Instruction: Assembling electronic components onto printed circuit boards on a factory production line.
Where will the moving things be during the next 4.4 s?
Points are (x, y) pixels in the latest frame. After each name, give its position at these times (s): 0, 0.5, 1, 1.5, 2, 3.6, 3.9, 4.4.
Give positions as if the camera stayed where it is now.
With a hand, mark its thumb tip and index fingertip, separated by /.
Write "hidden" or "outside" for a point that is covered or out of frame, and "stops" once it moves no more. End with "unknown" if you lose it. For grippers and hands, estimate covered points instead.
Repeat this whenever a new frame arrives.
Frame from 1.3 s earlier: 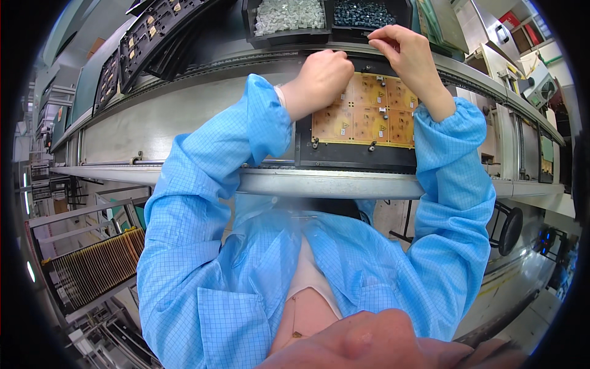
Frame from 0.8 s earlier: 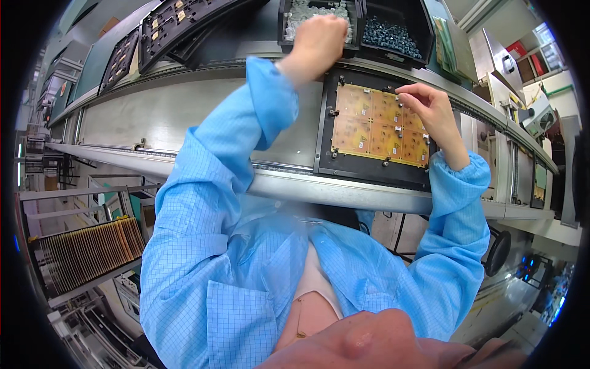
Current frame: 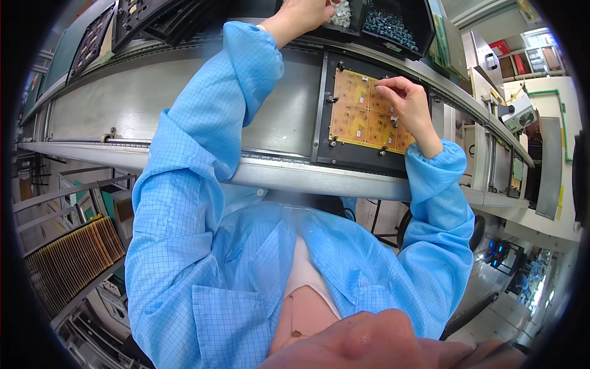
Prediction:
black carrier with yellow circuit board: (371, 113) (371, 113) (371, 113) (379, 113) (344, 106) stops
small dark blue component: hidden hidden hidden hidden hidden (363, 81) (363, 92) (363, 111)
left hand: (333, 7)/(333, 3) (341, 15)/(342, 10) (349, 36)/(348, 28) (345, 136)/(343, 130) (287, 101)/(292, 95) (319, 89)/(322, 85) (325, 96)/(326, 95) (324, 91)/(327, 88)
right hand: (380, 89)/(378, 85) (380, 88)/(380, 85) (381, 84)/(382, 81) (402, 29)/(402, 23) (389, 19)/(389, 16) (369, 84)/(364, 81) (371, 91)/(361, 92) (371, 112)/(360, 106)

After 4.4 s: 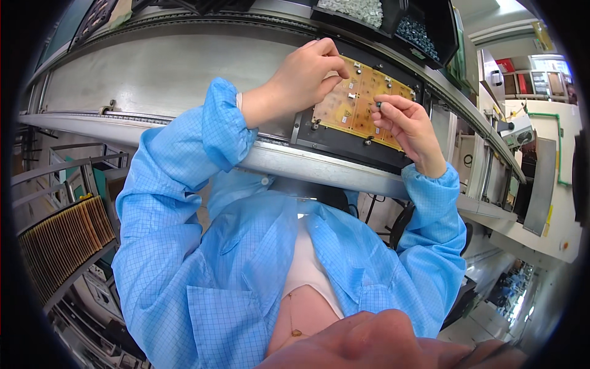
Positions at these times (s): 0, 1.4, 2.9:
black carrier with yellow circuit board: (365, 103) (365, 103) (333, 86)
small dark blue component: (378, 104) (359, 105) hidden
pale yellow-green circuit board: (121, 11) hidden outside
left hand: (339, 79)/(343, 77) (331, 79)/(334, 75) (112, 0)/(93, 8)
right hand: (387, 106)/(375, 98) (366, 108)/(369, 105) (406, 95)/(400, 117)

